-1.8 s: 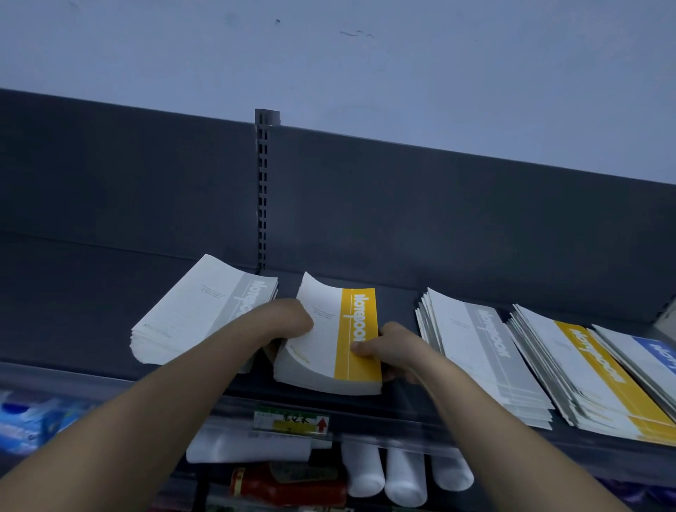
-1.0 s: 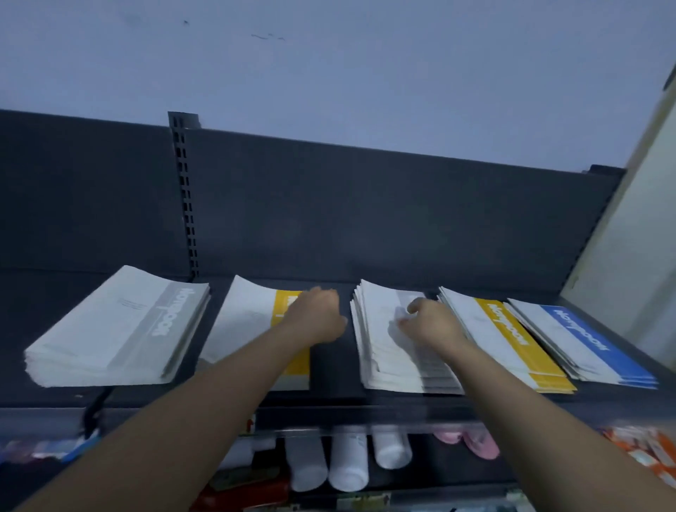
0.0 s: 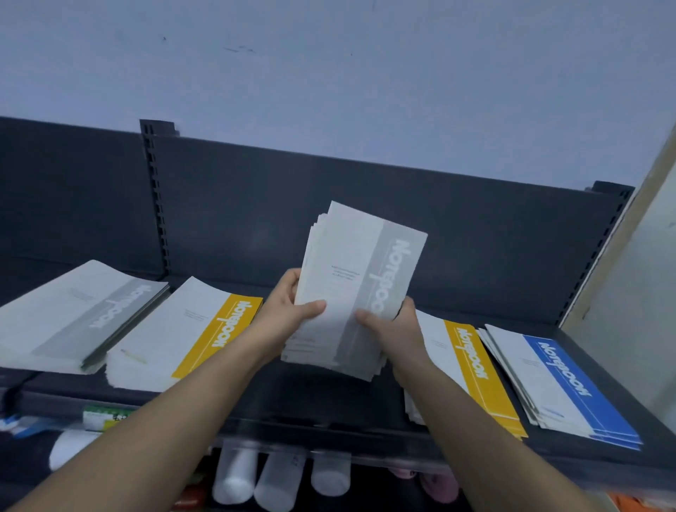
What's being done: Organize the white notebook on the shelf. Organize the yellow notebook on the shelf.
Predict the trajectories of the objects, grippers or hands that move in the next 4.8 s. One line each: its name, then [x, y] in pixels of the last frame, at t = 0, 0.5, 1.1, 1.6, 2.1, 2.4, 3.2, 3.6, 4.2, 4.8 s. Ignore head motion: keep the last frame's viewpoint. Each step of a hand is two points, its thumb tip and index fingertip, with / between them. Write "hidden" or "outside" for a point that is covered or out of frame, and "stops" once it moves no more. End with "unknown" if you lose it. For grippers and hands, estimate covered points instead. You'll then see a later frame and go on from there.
stack of white gray-striped notebooks: [354, 290] [338, 307] [333, 315] [335, 304] [333, 301] [334, 302] [310, 353] [310, 356] [314, 350] [314, 350]
stack of yellow-striped notebooks: [463, 369] [463, 369] [463, 369] [463, 369] [463, 369] [463, 369] [463, 369] [463, 369] [448, 370] [450, 361]
left hand: [329, 307]/[320, 282] [336, 302]/[313, 271] [334, 308]/[320, 270] [335, 307]/[315, 265] [329, 334]/[317, 291] [324, 324]/[315, 297] [299, 346]/[282, 335] [295, 346]/[289, 313] [431, 343]/[407, 341] [448, 348]/[422, 339]
right hand: [355, 312]/[382, 295] [350, 295]/[376, 276] [299, 268]/[318, 220] [340, 296]/[367, 278] [340, 338]/[355, 312] [345, 328]/[357, 312] [326, 362]/[344, 360] [332, 357]/[355, 339] [446, 363]/[459, 351] [454, 363]/[471, 334]

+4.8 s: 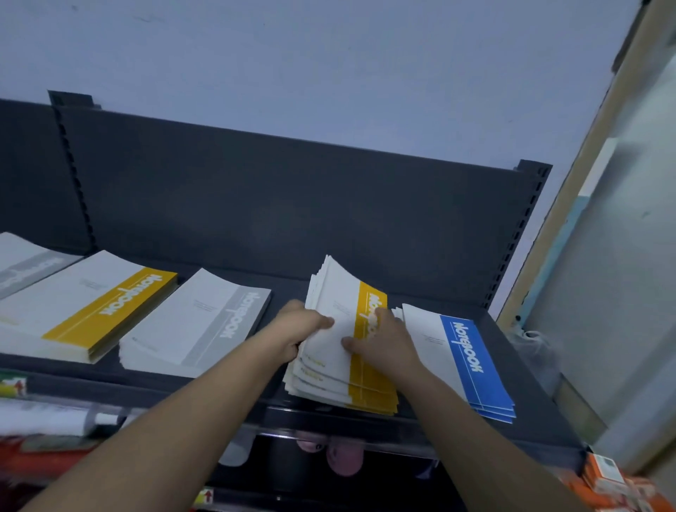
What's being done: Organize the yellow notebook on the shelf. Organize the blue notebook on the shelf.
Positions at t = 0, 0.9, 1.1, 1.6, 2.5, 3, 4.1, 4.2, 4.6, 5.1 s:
stack of yellow-striped notebooks: [343, 336] [321, 302] [320, 302] [326, 299] [332, 299] [335, 296] [320, 328] [317, 334] [310, 343] [317, 342]
left hand: [336, 322]/[321, 314] [336, 297]/[316, 261] [335, 300]/[316, 263] [337, 295]/[315, 258] [330, 281]/[316, 250] [336, 300]/[324, 262] [318, 334]/[301, 320] [314, 339]/[292, 325] [309, 351]/[282, 333] [363, 328]/[348, 300]
right hand: [340, 336]/[370, 310] [319, 259]/[349, 207] [310, 252]/[332, 215] [335, 249]/[396, 209] [346, 245]/[356, 250] [334, 279]/[353, 266] [325, 343]/[342, 334] [322, 348]/[338, 341] [317, 351]/[339, 343] [408, 326]/[431, 319]

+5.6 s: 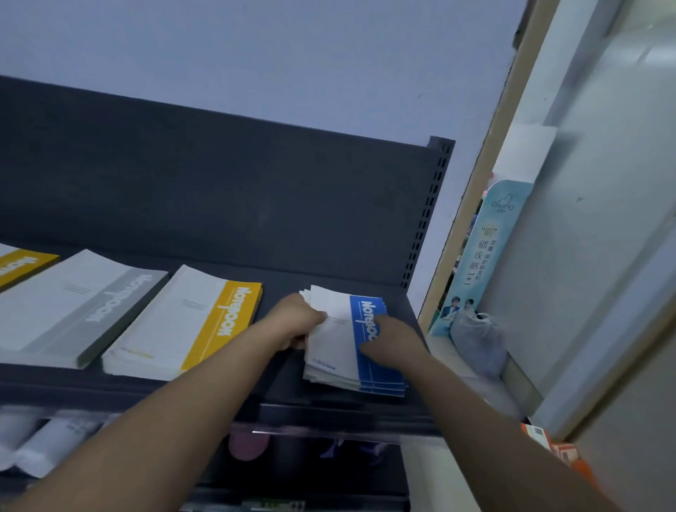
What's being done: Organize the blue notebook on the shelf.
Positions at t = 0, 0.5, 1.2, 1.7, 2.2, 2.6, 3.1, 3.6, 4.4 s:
stack of blue-striped notebooks: [351, 339] [359, 308] [352, 290] [341, 290] [346, 287] [340, 282] [339, 281] [321, 319] [321, 341]
left hand: [326, 312]/[320, 317] [324, 296]/[321, 283] [340, 286]/[317, 259] [333, 287]/[318, 260] [340, 285]/[317, 254] [331, 288]/[315, 259] [324, 318]/[316, 296] [313, 331]/[290, 310] [290, 337]/[277, 329]
right hand: [362, 340]/[373, 322] [371, 304]/[388, 297] [364, 283]/[377, 274] [350, 241]/[370, 223] [353, 250]/[366, 251] [348, 277]/[364, 267] [357, 304]/[365, 304] [342, 326]/[357, 329] [340, 349]/[360, 343]

